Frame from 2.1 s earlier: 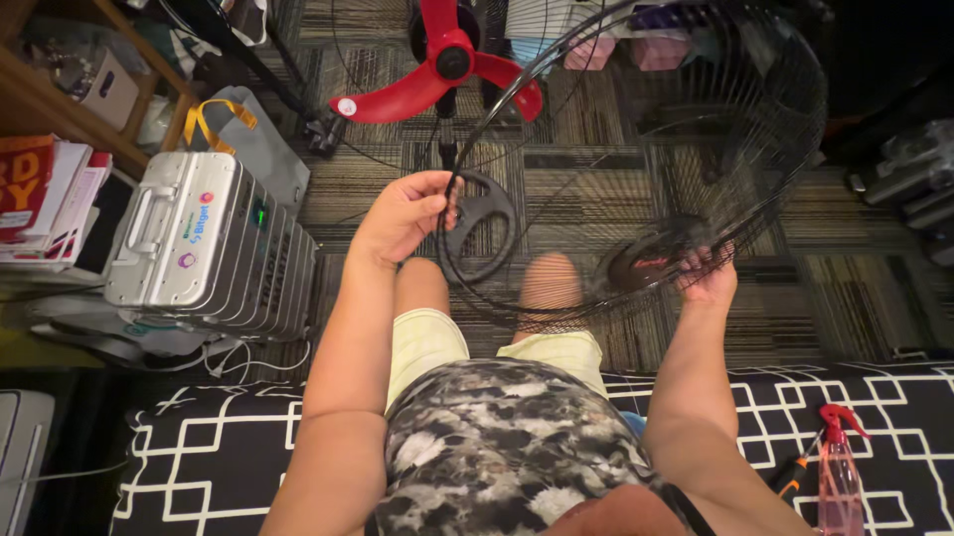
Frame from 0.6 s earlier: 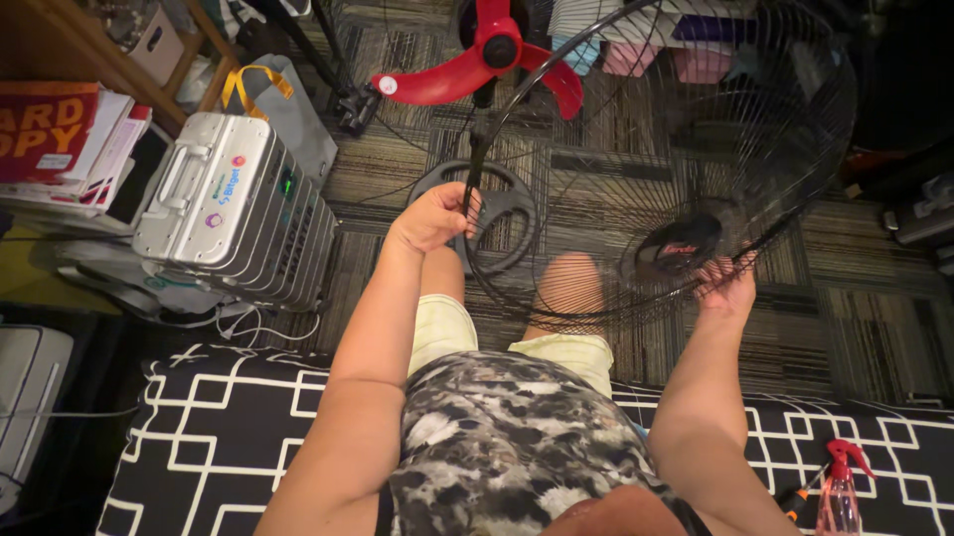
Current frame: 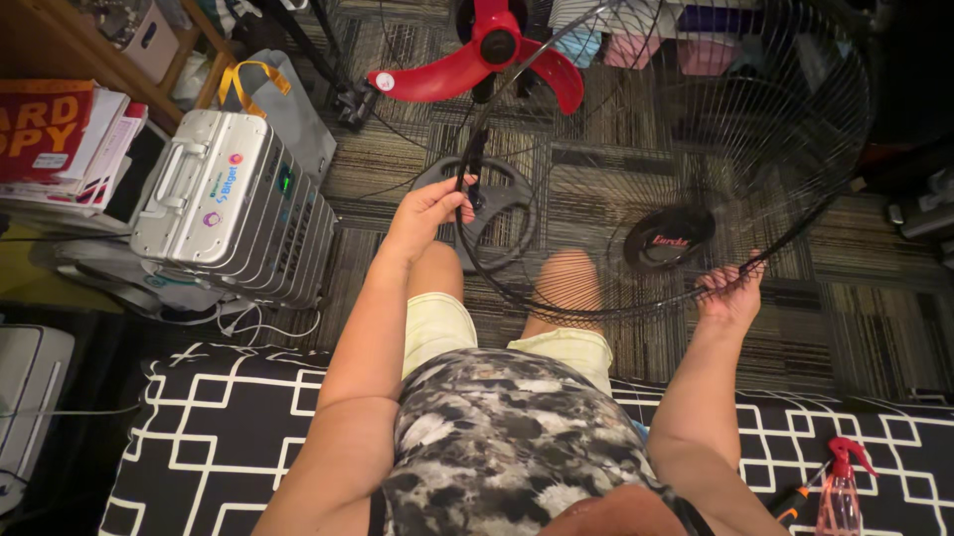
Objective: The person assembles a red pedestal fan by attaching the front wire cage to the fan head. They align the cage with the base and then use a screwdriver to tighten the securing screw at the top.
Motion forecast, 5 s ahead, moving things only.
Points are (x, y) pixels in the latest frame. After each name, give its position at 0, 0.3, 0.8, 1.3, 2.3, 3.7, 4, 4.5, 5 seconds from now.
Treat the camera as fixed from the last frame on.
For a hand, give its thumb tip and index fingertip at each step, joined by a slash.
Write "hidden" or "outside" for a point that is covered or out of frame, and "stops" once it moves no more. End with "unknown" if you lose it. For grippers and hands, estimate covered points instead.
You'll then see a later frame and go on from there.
black wire fan cage: (665, 156) (675, 151) (685, 147) (670, 142) (643, 174) (631, 129) (607, 134) (563, 141) (521, 169)
left hand: (458, 196)/(472, 180) (470, 213)/(485, 191) (461, 212)/(460, 199) (452, 216)/(460, 204) (457, 237)/(460, 225) (407, 137)/(417, 125) (405, 121)/(423, 113) (384, 106)/(397, 110) (392, 69)/(390, 89)
right hand: (769, 256)/(757, 247) (777, 250)/(742, 260) (773, 235)/(742, 261) (782, 249)/(768, 241) (810, 214)/(788, 209) (814, 192)/(786, 207) (804, 186)/(776, 197) (776, 159)/(753, 173) (735, 158)/(717, 171)

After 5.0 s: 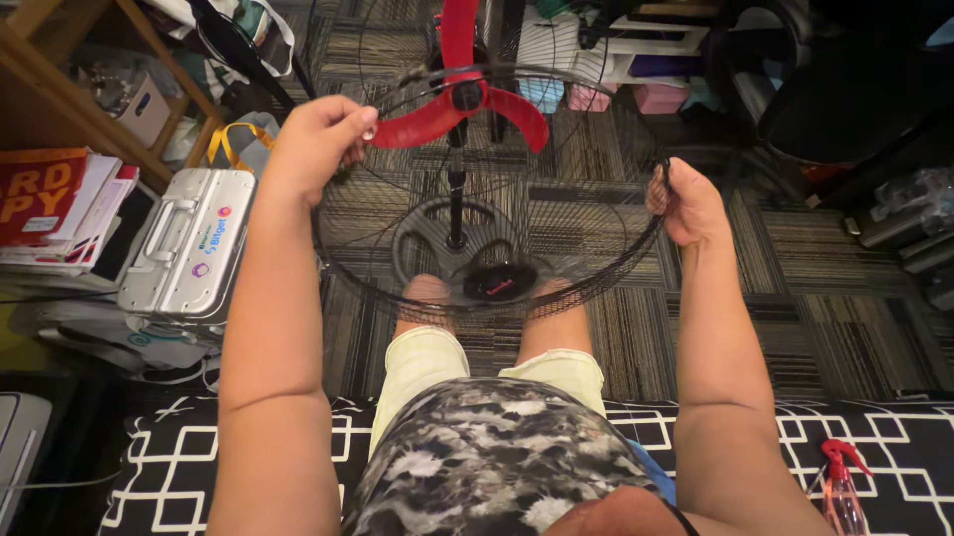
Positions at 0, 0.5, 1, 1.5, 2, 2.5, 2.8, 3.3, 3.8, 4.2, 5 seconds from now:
black wire fan cage: (492, 191) (496, 189) (488, 194) (469, 191) (429, 192) (400, 195) (393, 189) (472, 185) (498, 186) (468, 183) (460, 202)
left hand: (370, 112)/(370, 129) (375, 119)/(375, 113) (343, 141)/(353, 134) (306, 150)/(310, 139) (252, 185)/(256, 178) (229, 197)/(235, 195) (222, 191)/(227, 190) (327, 119)/(329, 110) (373, 98)/(377, 92) (323, 120)/(327, 113) (299, 210)/(306, 211)
right hand: (679, 166)/(666, 179) (674, 171)/(672, 173) (673, 178)/(667, 172) (649, 226)/(639, 217) (588, 252)/(584, 246) (549, 250)/(543, 246) (543, 239)/(539, 237) (567, 282)/(563, 277) (565, 303)/(560, 294) (574, 292)/(566, 282) (620, 267)/(617, 263)

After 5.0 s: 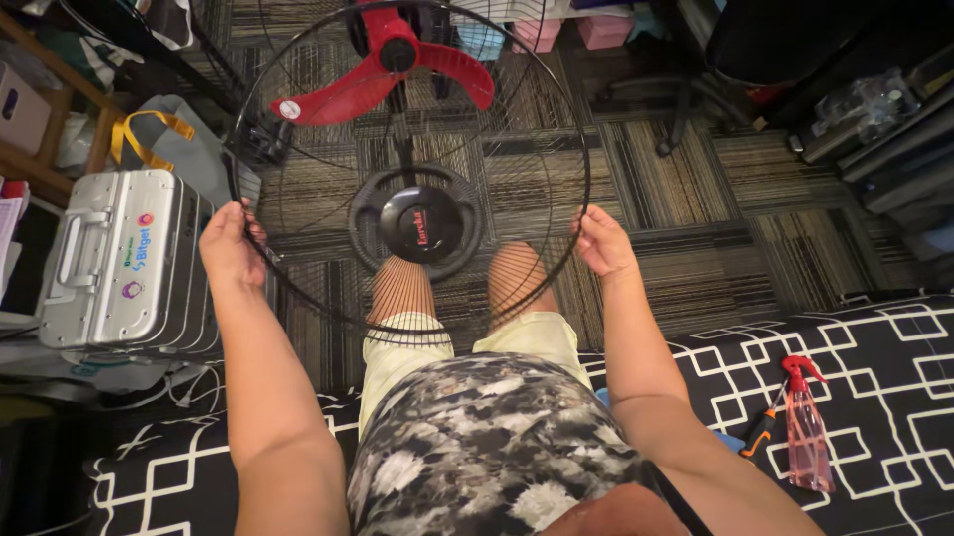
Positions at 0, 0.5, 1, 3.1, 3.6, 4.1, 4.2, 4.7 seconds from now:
black wire fan cage: (411, 171) (420, 150) (442, 141) hidden (515, 135) (539, 118) (545, 114) (559, 114)
left hand: (234, 203)/(243, 202) (237, 141)/(241, 132) (269, 67)/(274, 58) unknown
right hand: (585, 219)/(582, 215) (558, 235)/(554, 231) (540, 250)/(535, 246) unknown

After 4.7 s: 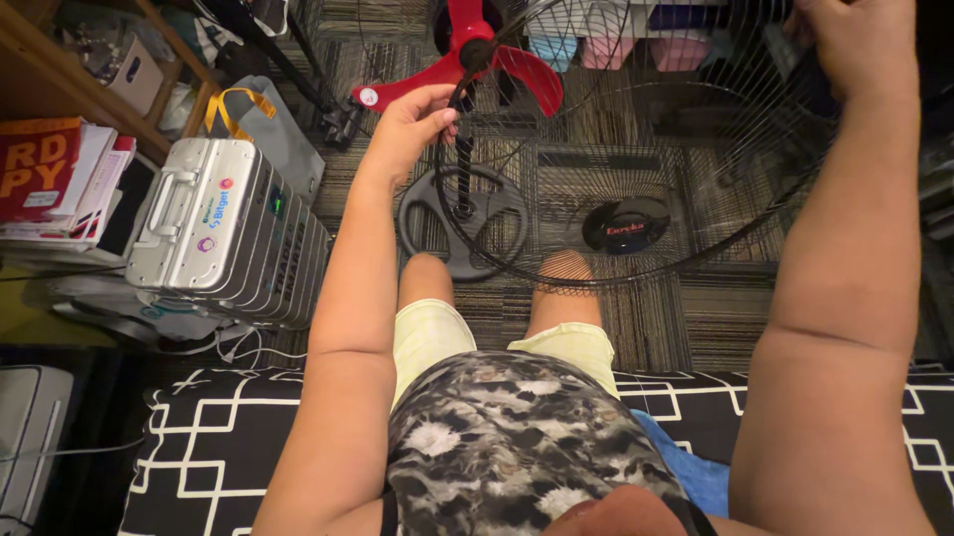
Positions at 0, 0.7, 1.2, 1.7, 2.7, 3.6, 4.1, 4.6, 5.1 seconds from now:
black wire fan cage: (638, 137) (644, 143) (664, 147) (668, 146) (680, 164) (706, 181) (679, 195) (671, 199) (640, 224)
left hand: (449, 114)/(457, 93) (444, 128)/(453, 110) (453, 197)/(462, 187) (451, 165)/(459, 157) (474, 205)/(480, 195) (488, 179)/(501, 184) (473, 229)/(478, 224) (476, 224)/(482, 224) (464, 208)/(471, 212)
right hand: outside/(800, 18) (808, 7)/(806, 27) (843, 8)/(833, 38) (872, 24)/(860, 47) (894, 52)/(887, 77) (953, 125)/(927, 147) (904, 149)/(879, 171) (882, 146)/(861, 168) (828, 196)/(809, 214)

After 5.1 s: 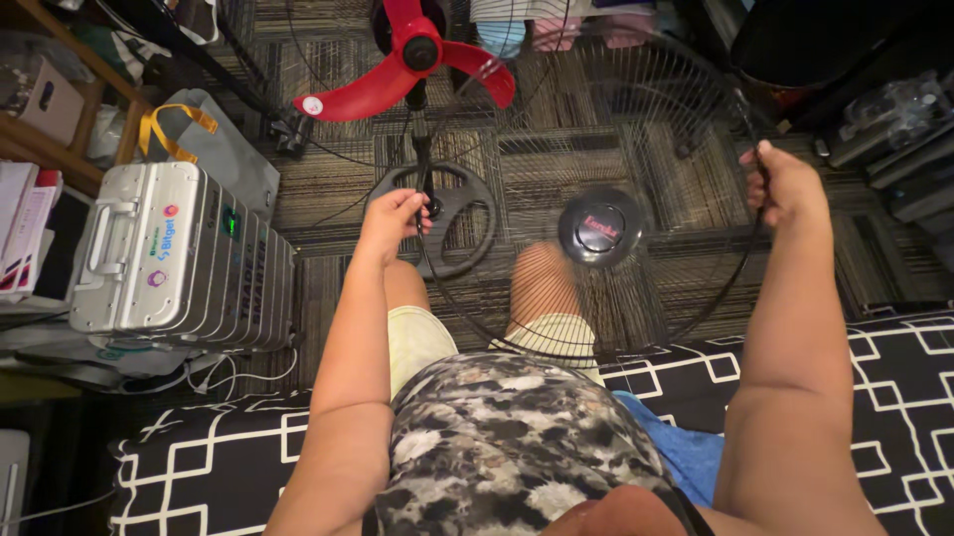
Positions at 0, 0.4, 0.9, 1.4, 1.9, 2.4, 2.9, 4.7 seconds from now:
black wire fan cage: (593, 191) (585, 207) (579, 204) (582, 204) (568, 198) (603, 155) (544, 140) (505, 136)
left hand: (418, 197)/(426, 200) (418, 220)/(427, 221) (407, 236)/(413, 238) (407, 235)/(411, 237) (403, 233)/(409, 233) (432, 254)/(441, 252) (489, 288)/(500, 288) outside
right hand: (763, 142)/(748, 161) (752, 162)/(737, 179) (752, 153)/(739, 172) (771, 178)/(750, 183) (715, 292)/(705, 280) (805, 223)/(789, 220) (732, 53)/(715, 60) (705, 135)/(694, 128)

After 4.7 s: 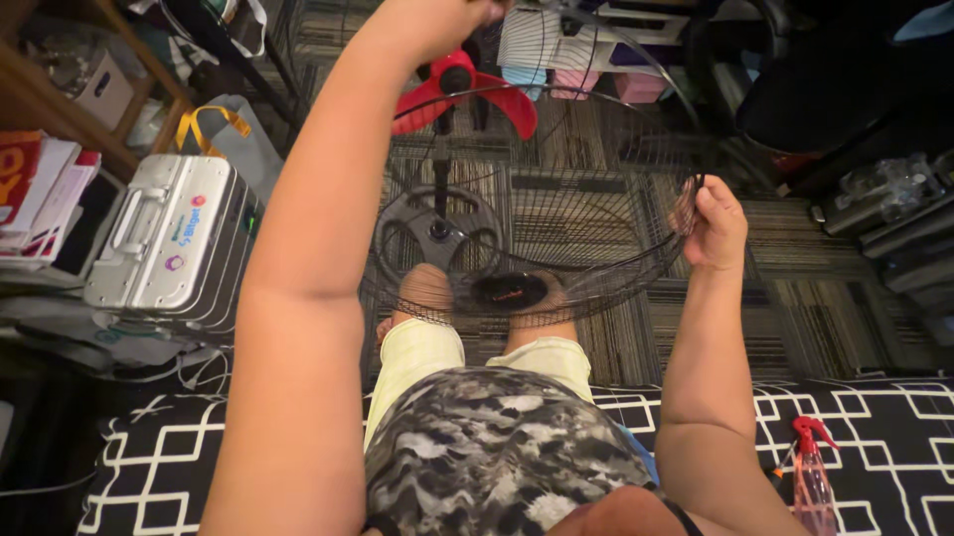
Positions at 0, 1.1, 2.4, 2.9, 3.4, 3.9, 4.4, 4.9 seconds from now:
black wire fan cage: (525, 171) (518, 200) (447, 171) (451, 163) (516, 201) (513, 202) (522, 206) (532, 210)
left hand: (505, 6)/outside (479, 96)/(472, 89) (313, 72)/(319, 79) (286, 82)/(293, 89) (345, 214)/(352, 218) (336, 182)/(346, 167) (469, 89)/(471, 75) (359, 261)/(374, 251)
right hand: (707, 192)/(697, 184) (696, 191)/(685, 191) (636, 166)/(626, 158) (640, 143)/(638, 143) (605, 78)/(603, 81) (592, 82)/(587, 89) (597, 88)/(589, 92) (641, 102)/(633, 102)

